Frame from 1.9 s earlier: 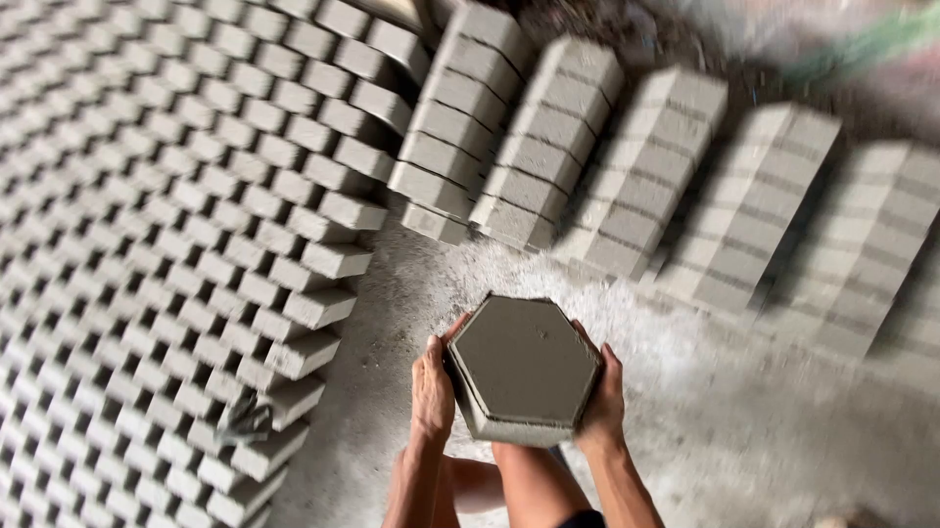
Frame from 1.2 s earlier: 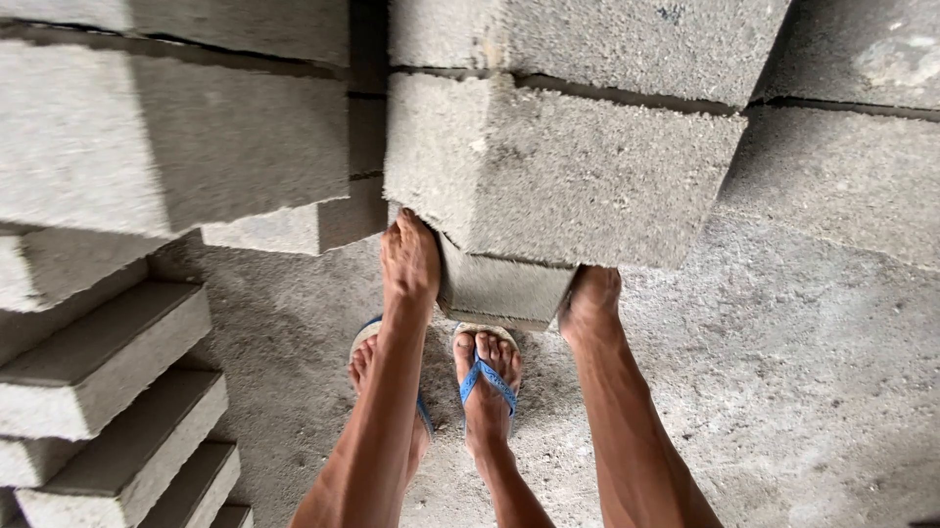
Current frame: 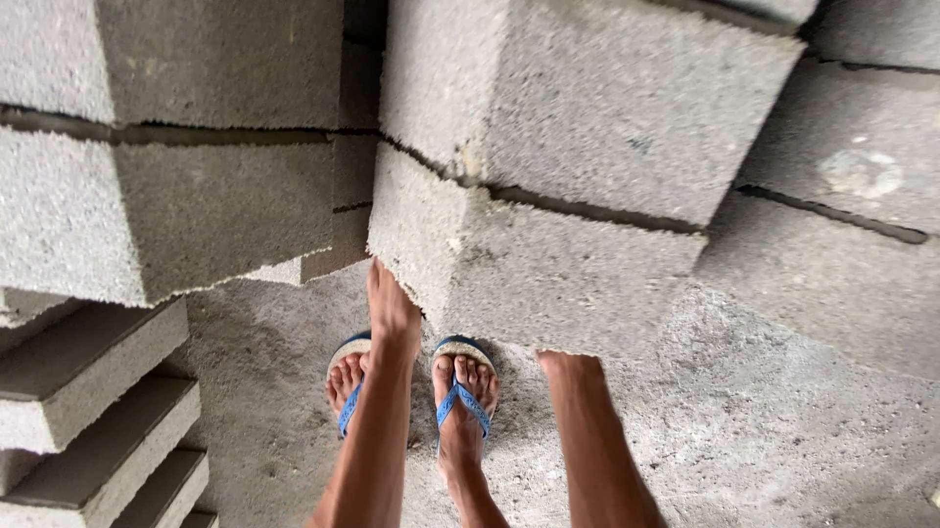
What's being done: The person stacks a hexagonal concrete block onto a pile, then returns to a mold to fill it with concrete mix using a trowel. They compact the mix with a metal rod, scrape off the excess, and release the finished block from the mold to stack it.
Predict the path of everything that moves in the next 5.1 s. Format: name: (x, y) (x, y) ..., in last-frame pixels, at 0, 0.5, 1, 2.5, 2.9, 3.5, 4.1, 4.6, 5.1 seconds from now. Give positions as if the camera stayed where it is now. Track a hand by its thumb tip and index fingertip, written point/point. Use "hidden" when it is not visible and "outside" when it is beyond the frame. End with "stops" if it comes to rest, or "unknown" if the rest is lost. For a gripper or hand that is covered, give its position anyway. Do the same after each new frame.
left hand: (385, 290)/(394, 280) outside unknown
right hand: (469, 374)/(504, 371) outside unknown

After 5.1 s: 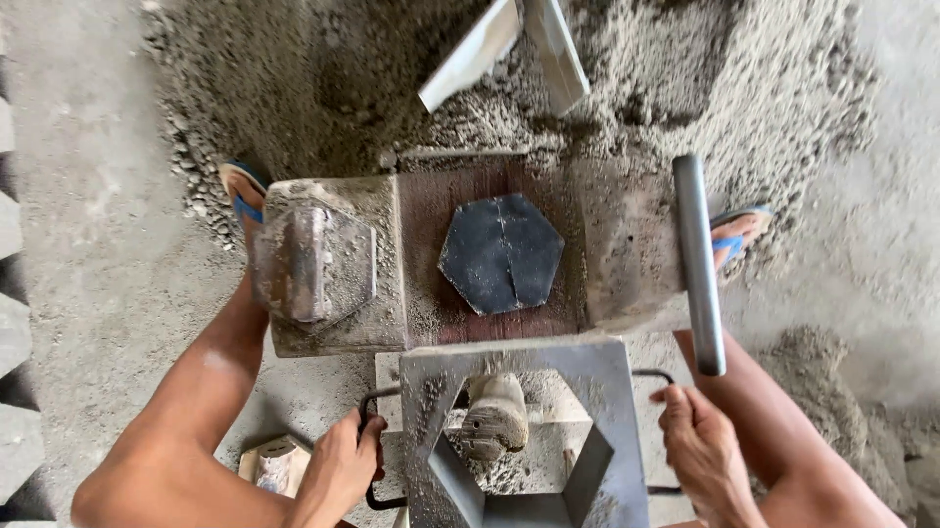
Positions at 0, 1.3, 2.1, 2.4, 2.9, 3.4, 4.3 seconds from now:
square metal mold with hexagonal cavity: (521, 440) (498, 245) (497, 227) stops
metal scoop blade with rolled edge: (470, 54) (470, 54) (485, 37) outside (427, 16) (419, 81) (451, 85)
metal scoop blade with rolled edge: (555, 54) (555, 54) (551, 35) outside (587, 45) (558, 81) (567, 89)
left hand: (380, 412)/(373, 434) (418, 251)/(390, 203) (466, 26)/outside outside outside (417, 38)/(423, 64) (404, 85)/(408, 95)
right hand: (669, 384)/(649, 403) (621, 204)/(619, 187) (580, 3)/outside outside outside/(594, 0) (557, 60)/(550, 81) (591, 91)/(572, 123)

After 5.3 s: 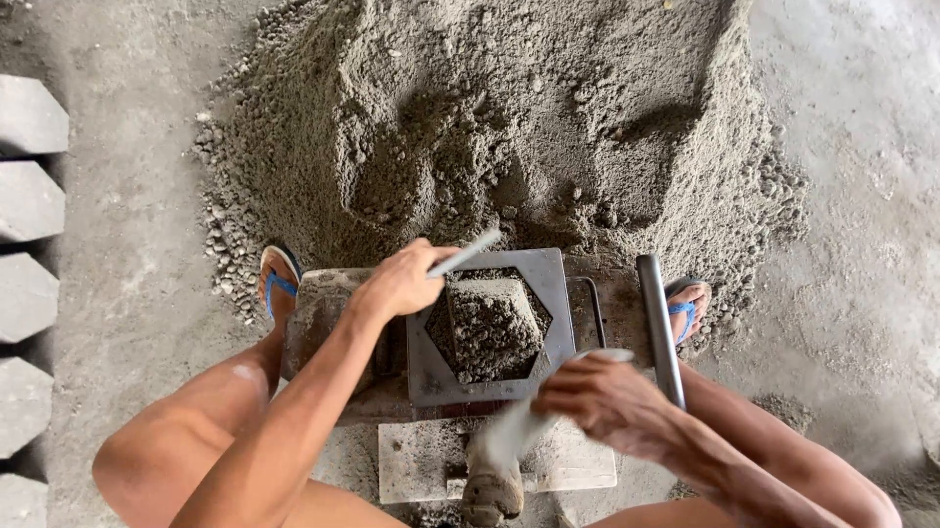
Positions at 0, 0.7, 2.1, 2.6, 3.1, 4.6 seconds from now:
metal scoop blade with rolled edge: (460, 257) (469, 175) (456, 201) stops
metal scoop blade with rolled edge: (532, 414) (499, 181) hidden (539, 197) stops
wooden hexagonal tamper: hidden hidden outside (66, 469) (527, 308) (500, 330)
metal rod: (660, 331) (660, 331) (660, 331) (660, 331) (655, 338) (539, 394)
left hand: (439, 285)/(456, 258) (447, 188)/(447, 178) outside (153, 437)/(116, 376) (571, 320)/(538, 279) (468, 343)/(455, 305)
right hand: (562, 396)/(540, 396) (532, 182)/(530, 185) outside (269, 346)/(282, 374) (653, 319)/(674, 309) (512, 331)/(514, 380)

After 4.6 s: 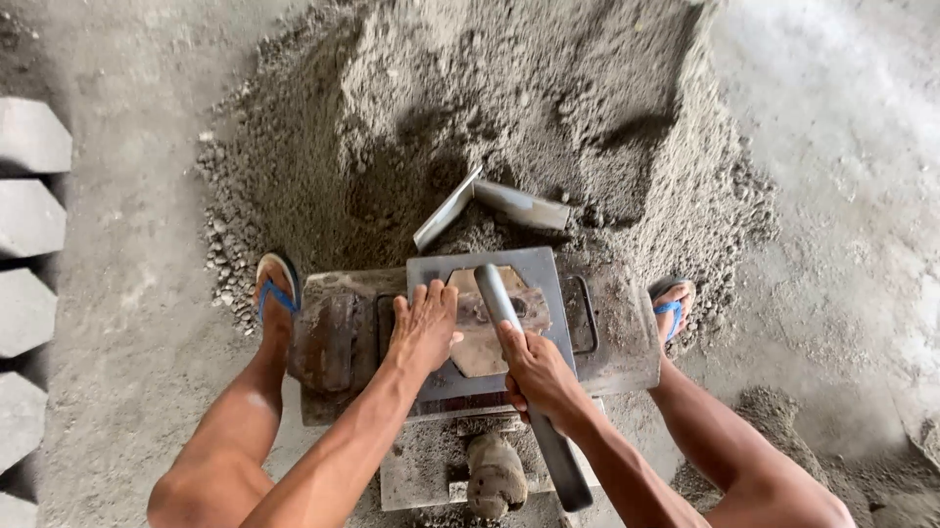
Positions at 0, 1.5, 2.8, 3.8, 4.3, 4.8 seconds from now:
wooden hexagonal tamper: (492, 315) (483, 322) outside stops
metal rod: (532, 384) (574, 342) (587, 349) stops
flat rectangular metal scraper: hidden hidden hidden (887, 458) outside outside
left hand: (462, 334)/(448, 298) (514, 332)/(499, 293) (128, 451)/(98, 431) (899, 460)/(881, 461) outside outside
right hand: (503, 314)/(506, 361) (600, 328)/(601, 314) (170, 482)/(149, 453) (879, 492)/(882, 490) outside outside

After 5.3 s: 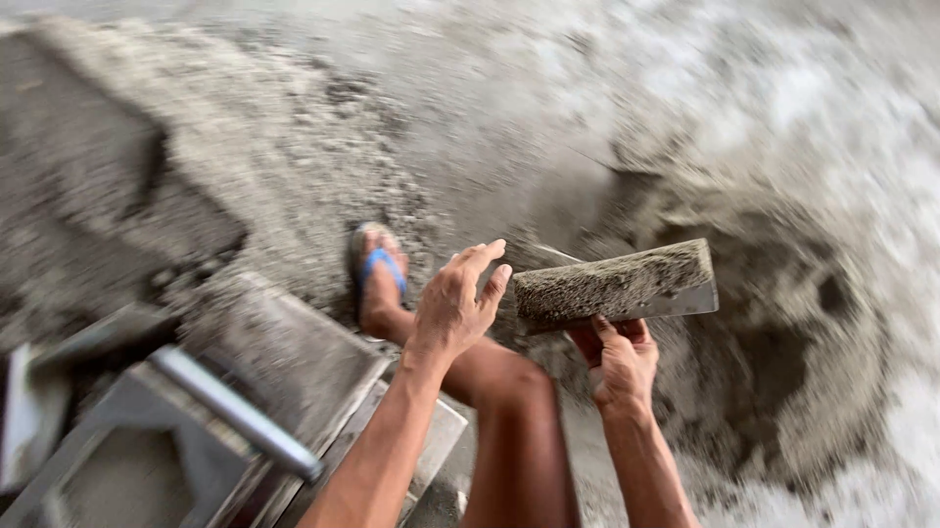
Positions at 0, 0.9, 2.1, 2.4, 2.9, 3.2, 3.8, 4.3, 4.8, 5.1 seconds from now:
flat rectangular metal scraper: (617, 293) outside (8, 482) (43, 470) outside (56, 522) (40, 487) (471, 300) (565, 250) hidden
left hand: (504, 270)/(500, 246) outside outside outside outside outside outside (417, 295)/(419, 277) (504, 278)/(504, 264) (170, 413)/(181, 384)
right hand: (594, 314)/(611, 306) (3, 446)/outside (29, 473)/(9, 419) (57, 450)/(52, 427) outside/(49, 515) outside/(78, 488) (48, 502)/(95, 474) (501, 283)/(517, 237) (575, 258)/(589, 235) (220, 380)/(255, 386)

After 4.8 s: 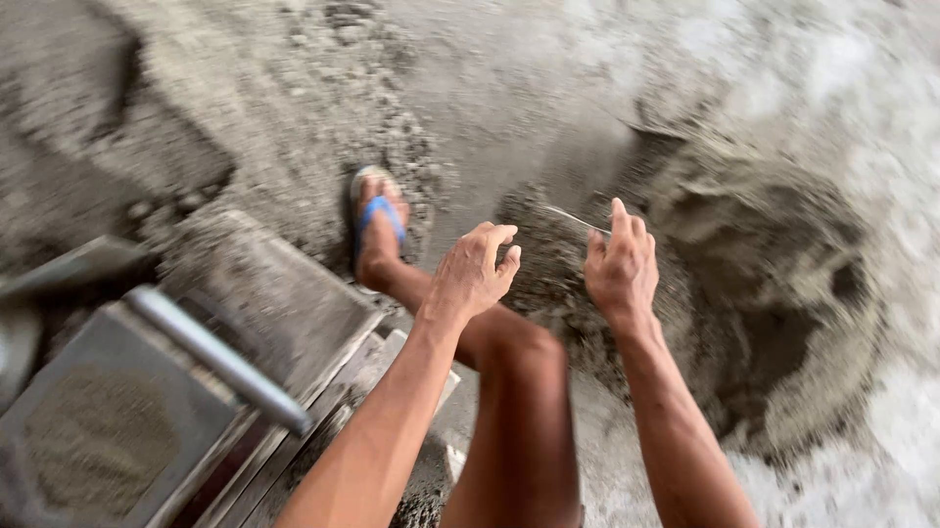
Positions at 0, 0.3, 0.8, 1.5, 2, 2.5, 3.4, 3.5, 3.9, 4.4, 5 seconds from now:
metal rod: (217, 359) (217, 359) (217, 359) (217, 359) (217, 359) (217, 359) (16, 414) outside outside (124, 482) (165, 467)
rusty hexagonal metal press lid: outside outside outside outside (85, 451) (85, 445) (22, 471) (14, 478) stops
left hand: (511, 249)/(512, 232) (133, 374)/(146, 343) outside outside outside outside outside outside outside outside outside
right hand: (589, 232)/(606, 208) (191, 341)/(231, 349) outside outside outside (22, 472)/(15, 451) outside outside outside outside outside/(67, 520)

